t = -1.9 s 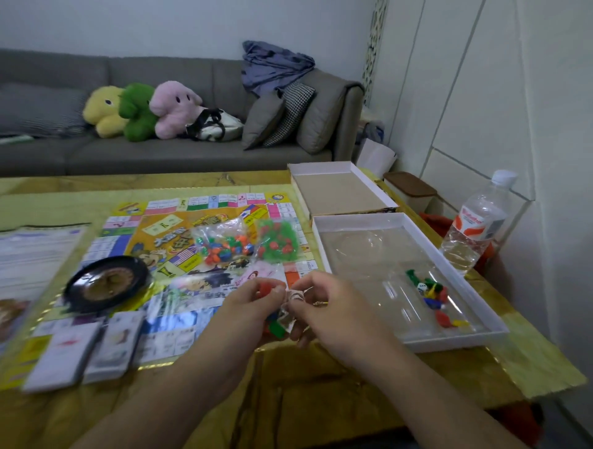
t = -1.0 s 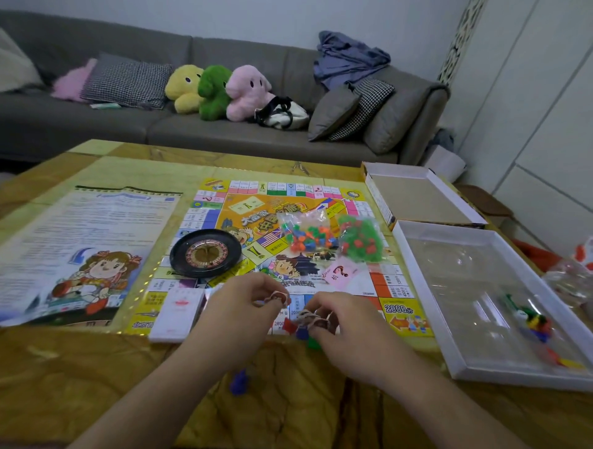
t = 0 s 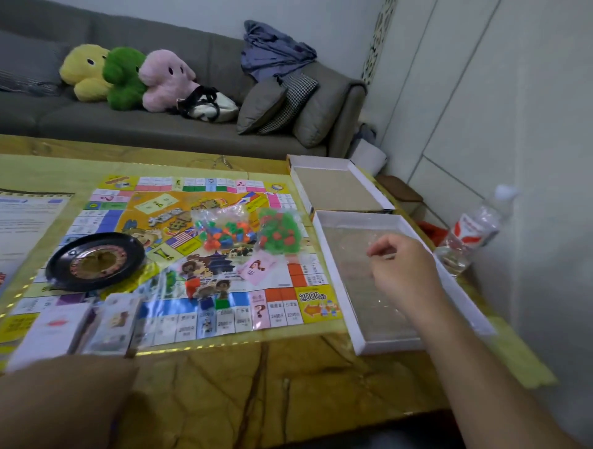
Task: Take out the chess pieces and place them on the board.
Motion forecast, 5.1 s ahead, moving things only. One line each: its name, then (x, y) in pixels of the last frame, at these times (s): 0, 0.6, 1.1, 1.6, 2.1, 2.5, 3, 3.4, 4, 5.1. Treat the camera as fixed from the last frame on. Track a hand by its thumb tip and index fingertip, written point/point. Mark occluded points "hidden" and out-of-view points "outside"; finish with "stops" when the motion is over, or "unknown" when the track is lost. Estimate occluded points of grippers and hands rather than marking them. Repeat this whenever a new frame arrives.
blue airplane-shaped token: (168, 358) (224, 324) stops
blue plastic token: (430, 302) (430, 302) hidden hidden hidden hidden (380, 280) (382, 286) (370, 281) hidden
green plastic token: (425, 286) (425, 286) hidden hidden hidden (471, 279) hidden hidden hidden hidden
green plastic token: (410, 277) (410, 277) (410, 277) (429, 281) (450, 287) (469, 292) (384, 272) (386, 276) (377, 273) hidden
red plastic token: (438, 319) (438, 319) hidden hidden hidden hidden (409, 304) (403, 308) (393, 313) hidden
yellow plastic token: (426, 293) (426, 293) hidden hidden hidden (477, 266) (391, 301) (386, 301) (379, 302) hidden
yellow plastic token: (451, 324) (451, 324) hidden hidden hidden hidden (396, 293) (393, 293) (387, 295) hidden
gold coin: hidden hidden hidden hidden hidden (455, 303) (445, 301) (438, 300) (412, 273) hidden
white die: (418, 288) (418, 288) (418, 288) (434, 279) (451, 269) (467, 260) (437, 270) (412, 279) (371, 293) hidden
right hand: (380, 262)/(367, 256) (469, 276)/(453, 263) (427, 298)/(407, 281) (426, 299)/(432, 316) (423, 281)/(440, 309) (462, 249)/(461, 265) (412, 255)/(401, 254) (444, 310)/(430, 296) (416, 270)/(416, 267) (268, 268)/(258, 276)

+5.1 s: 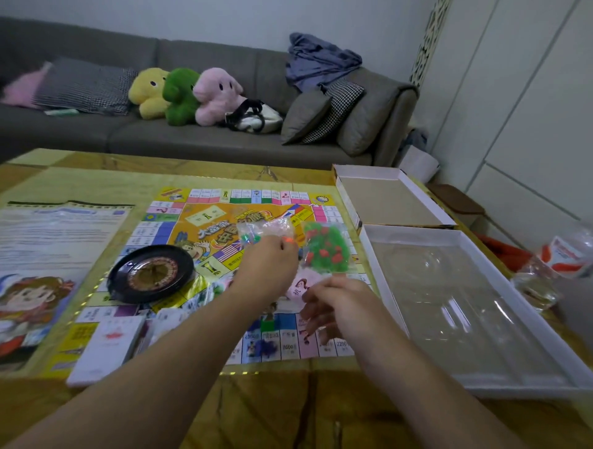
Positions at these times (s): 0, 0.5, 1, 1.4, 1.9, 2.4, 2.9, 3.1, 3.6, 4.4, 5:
character standee with green base: (268, 319) (268, 319) (268, 319) (268, 319) (268, 319) (268, 319) (270, 321) (269, 320) (286, 303) (275, 316) hidden
character standee with blue base: (249, 318) (249, 318) (249, 318) (249, 318) (249, 318) (249, 318) (250, 321) (253, 320) (259, 319) (269, 317) (191, 270)
green plastic token: hidden (333, 332) (333, 332) (331, 331) (283, 315) (286, 324) (286, 324) (286, 324) (286, 324) hidden hidden
left hand: (288, 243)/(290, 267) (269, 245)/(278, 257) (274, 359)/(278, 363) (268, 346)/(266, 355) (250, 343)/(247, 356) (244, 340)/(243, 346) (250, 313)/(254, 316) (255, 311)/(254, 318) (231, 284)/(221, 266) (276, 329)/(278, 325) (193, 283)/(191, 278)
right hand: (317, 293)/(306, 301) (355, 300)/(340, 296) (283, 354)/(266, 358) (324, 332)/(316, 305) (301, 308)/(285, 302) (305, 323)/(288, 321) (267, 315)/(261, 307) (263, 315)/(258, 311) (286, 298)/(284, 301) (270, 326)/(271, 317) (242, 294)/(237, 295)

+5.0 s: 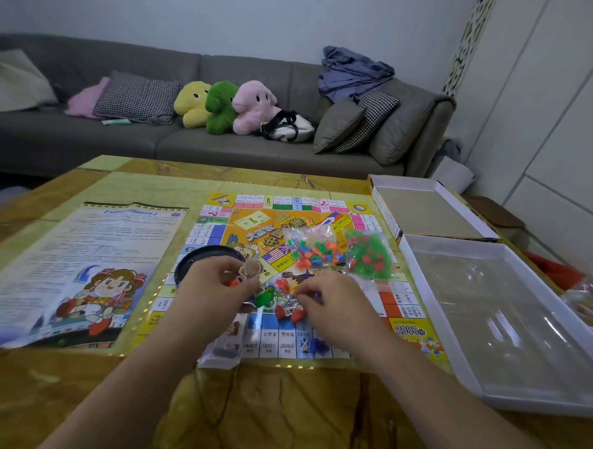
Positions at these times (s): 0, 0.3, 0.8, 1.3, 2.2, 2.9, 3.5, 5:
character standee with red base: (282, 308) (278, 310) (323, 281) (347, 335) (353, 353) (257, 217) (299, 203) (308, 208)
character standee with green base: hidden hidden hidden hidden hidden (246, 220) (291, 206) (301, 210)
character standee with blue base: (250, 269) (257, 268) (267, 274) (322, 326) (320, 336) (235, 220) (284, 208) (294, 213)
left hand: (258, 281)/(256, 276) (265, 278)/(261, 267) (276, 282)/(276, 273) (327, 339)/(330, 326) (326, 336)/(329, 337) (240, 212)/(239, 212) (286, 203)/(285, 198) (297, 218)/(291, 208)
right hand: (298, 293)/(292, 295) (279, 315)/(278, 306) (304, 291)/(311, 294) (330, 345)/(337, 342) (331, 366)/(334, 360) (249, 224)/(249, 220) (294, 211)/(293, 206) (306, 217)/(304, 213)

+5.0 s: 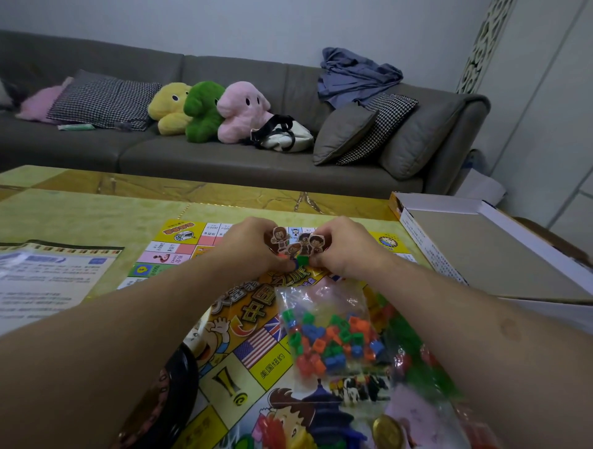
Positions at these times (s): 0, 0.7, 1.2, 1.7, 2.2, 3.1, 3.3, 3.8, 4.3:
green plastic token: hidden hidden hidden outside outside (287, 388) (269, 390) (260, 264) (265, 269)
green plastic token: outside outside outside outside outside outside outside (308, 263) (277, 271)
left hand: (297, 265)/(287, 247) (294, 263)/(288, 255) (292, 262)/(285, 250) (282, 254)/(263, 214) outside (279, 430)/(287, 425) (258, 435)/(261, 403) (257, 265)/(258, 260) (258, 264)/(265, 258)
right hand: (311, 261)/(309, 254) (305, 257)/(308, 254) (311, 266)/(308, 254) (372, 269)/(363, 243) outside (342, 429)/(333, 399) outside/(331, 445) (312, 268)/(308, 265) (285, 274)/(285, 266)

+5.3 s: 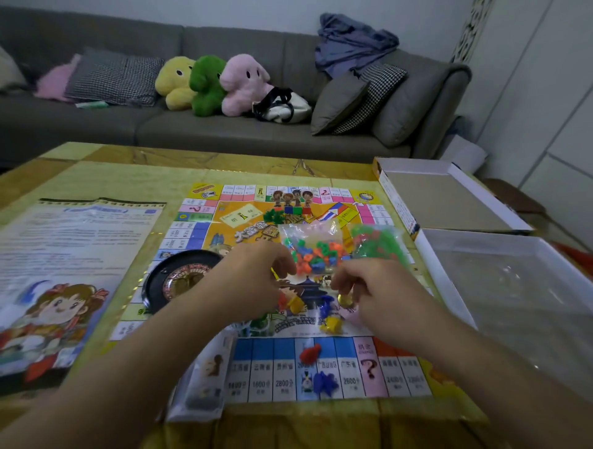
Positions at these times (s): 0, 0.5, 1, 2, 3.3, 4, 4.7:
blue airplane-shaped token: (324, 382) (324, 382) (320, 382) (364, 300) (353, 282) (308, 200) (296, 215)
blue plastic token: (325, 307) (325, 307) (325, 307) (324, 292) (349, 287) (306, 203) (287, 214)
left hand: (275, 282)/(296, 269) (284, 305)/(286, 304) (276, 310)/(283, 300) (316, 283)/(326, 282) (343, 302)/(356, 297) (302, 263)/(312, 254) (312, 273)/(311, 244)
right hand: (363, 293)/(328, 286) (369, 337)/(343, 343) (316, 398)/(309, 371) (363, 300)/(350, 294) (357, 285)/(353, 279) (309, 199)/(308, 199) (304, 213)/(299, 207)

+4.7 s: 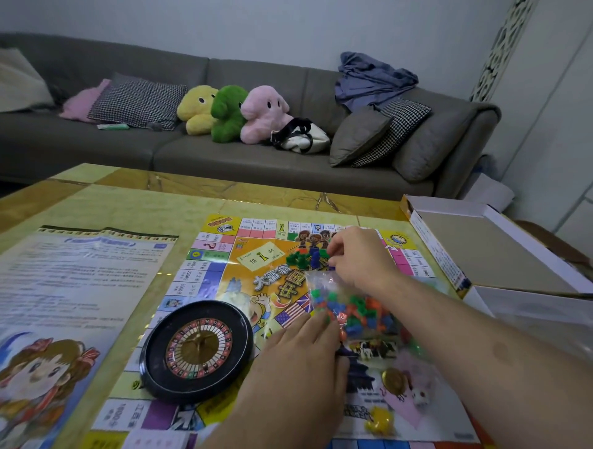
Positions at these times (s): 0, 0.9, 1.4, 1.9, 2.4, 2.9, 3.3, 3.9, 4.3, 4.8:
red plastic token: outside outside outside (376, 392) (380, 387) (380, 358) (340, 251) (342, 264) (342, 264) hidden
yellow plastic token: (328, 404) (328, 404) (329, 403) (294, 317) (344, 377) (343, 400) (322, 300) (287, 273) stops
yellow plastic token: (379, 421) (379, 421) (379, 421) (379, 421) (379, 421) (379, 421) (379, 421) (379, 421) (386, 414) (328, 265)
left hand: (355, 347)/(351, 305) (286, 360)/(310, 338) (342, 416)/(349, 389) (290, 317)/(295, 318) (348, 373)/(348, 372) (341, 387)/(345, 386) (323, 292)/(321, 299) (282, 272)/(286, 262) (284, 304)/(302, 305) (301, 384)/(301, 367)
right hand: (334, 258)/(328, 251) (391, 374)/(363, 370) outside/(340, 441) (379, 405)/(385, 396) (386, 376)/(386, 382) (393, 353)/(385, 354) (347, 248)/(345, 250) (379, 277)/(361, 281) (378, 429)/(373, 410) (327, 265)/(327, 263)

